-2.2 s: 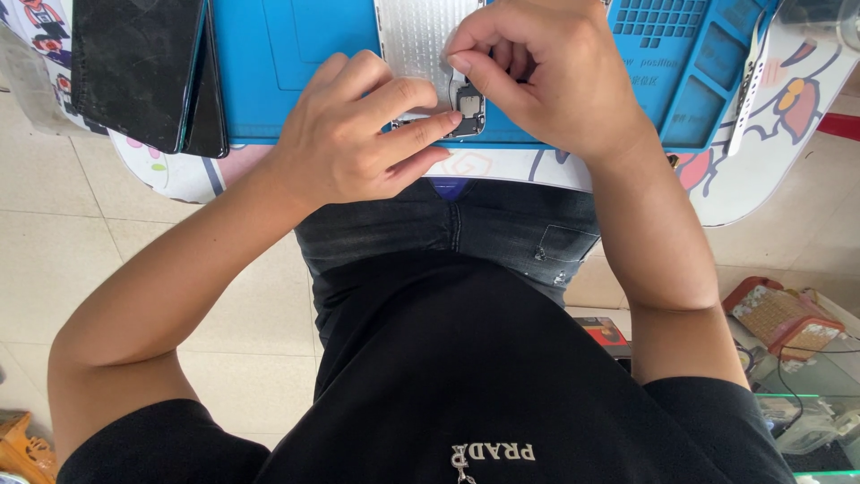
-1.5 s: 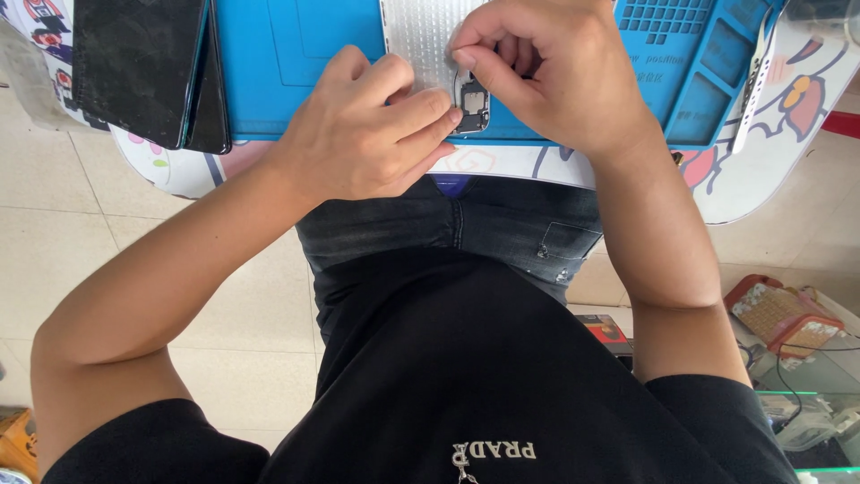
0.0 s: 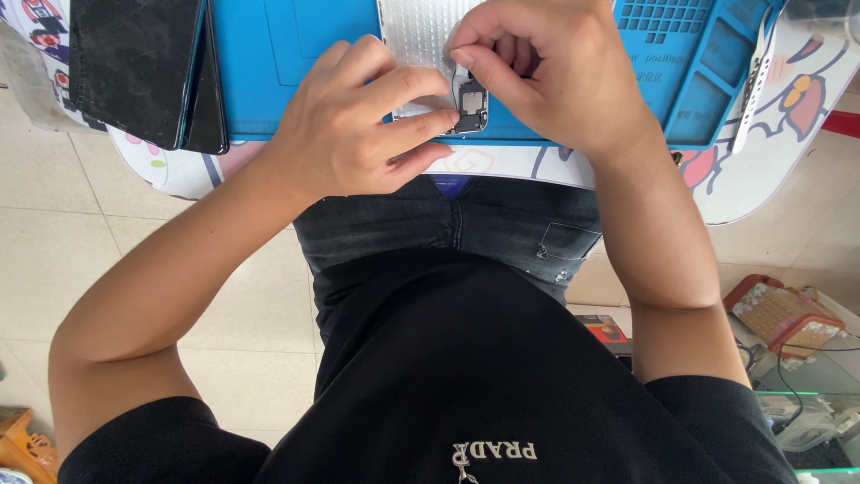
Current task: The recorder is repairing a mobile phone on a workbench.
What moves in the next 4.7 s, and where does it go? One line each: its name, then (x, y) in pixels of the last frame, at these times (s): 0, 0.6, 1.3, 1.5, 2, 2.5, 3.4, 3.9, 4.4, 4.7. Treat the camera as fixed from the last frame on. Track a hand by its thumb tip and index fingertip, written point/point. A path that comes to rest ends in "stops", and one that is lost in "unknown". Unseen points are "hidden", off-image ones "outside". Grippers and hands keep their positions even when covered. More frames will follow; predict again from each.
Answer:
left hand: (440, 152)/(441, 125) (439, 152)/(451, 117) (440, 152)/(438, 125) (440, 152)/(444, 124) (423, 104)/(435, 85) (450, 89)/(441, 76) (444, 74)/(419, 46) (443, 74)/(446, 49) (456, 80)/(453, 54) (454, 85)/(454, 62)
right hand: (473, 46)/(469, 48) (472, 48)/(468, 50) (472, 48)/(473, 52) (471, 50)/(473, 53) (468, 51)/(467, 52) (456, 71)/(468, 63) (488, 73)/(469, 62) (487, 72)/(484, 65) (482, 67)/(484, 59) (480, 68)/(485, 58)

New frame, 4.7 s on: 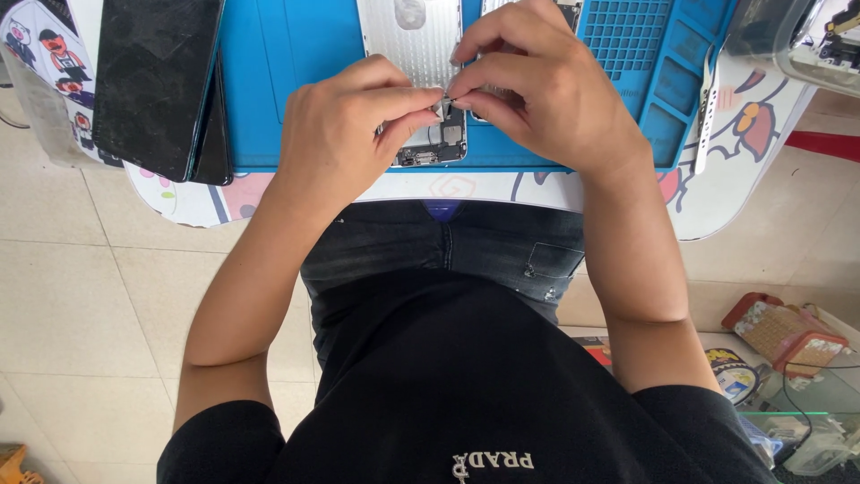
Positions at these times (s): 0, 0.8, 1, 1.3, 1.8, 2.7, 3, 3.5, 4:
right hand: (464, 104)/(467, 96) (460, 107)/(463, 93) (460, 104)/(463, 93) (464, 106)/(467, 92) (475, 91)/(460, 80) (474, 90)/(462, 70) (490, 86)/(463, 72) (467, 101)/(455, 67) (467, 102)/(449, 68)

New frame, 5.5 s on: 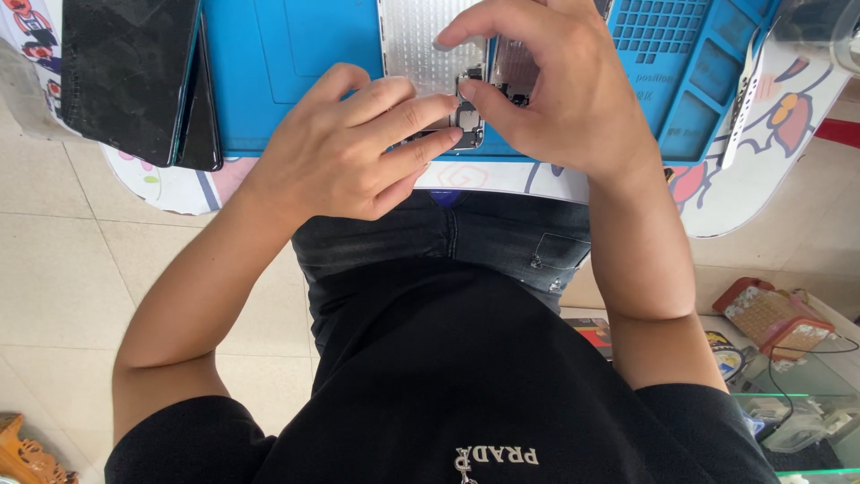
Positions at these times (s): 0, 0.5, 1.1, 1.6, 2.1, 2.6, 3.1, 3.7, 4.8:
left hand: (414, 151)/(442, 135) (432, 97)/(411, 114) (449, 91)/(422, 91) (440, 90)/(424, 94) (437, 93)/(427, 94) (441, 98)/(427, 94) (446, 104)/(426, 97) (437, 108)/(439, 105) (416, 168)/(444, 107)
right hand: (477, 87)/(466, 48) (470, 85)/(468, 53) (482, 94)/(465, 53) (484, 99)/(474, 75) (481, 103)/(474, 89) (483, 105)/(468, 93) (465, 136)/(463, 92) (468, 126)/(457, 80) (477, 100)/(461, 84)

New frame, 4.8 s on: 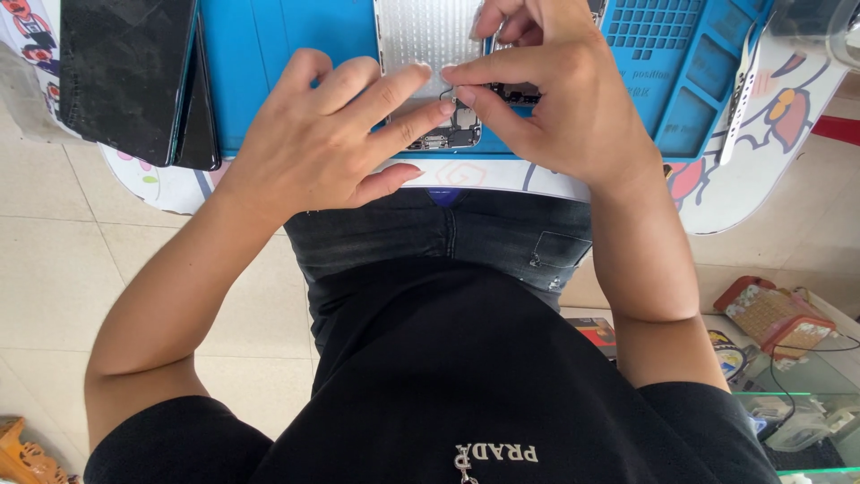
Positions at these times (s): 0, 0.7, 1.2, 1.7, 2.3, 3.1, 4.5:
left hand: (414, 166)/(441, 105) (412, 154)/(432, 111) (413, 157)/(431, 114) (407, 148)/(429, 115) (404, 144)/(430, 112) (441, 106)/(421, 118) (433, 94)/(436, 97)
right hand: (474, 98)/(458, 81) (464, 124)/(456, 80) (461, 124)/(453, 81) (460, 123)/(455, 85) (470, 87)/(465, 78) (478, 98)/(471, 87) (471, 103)/(464, 87)

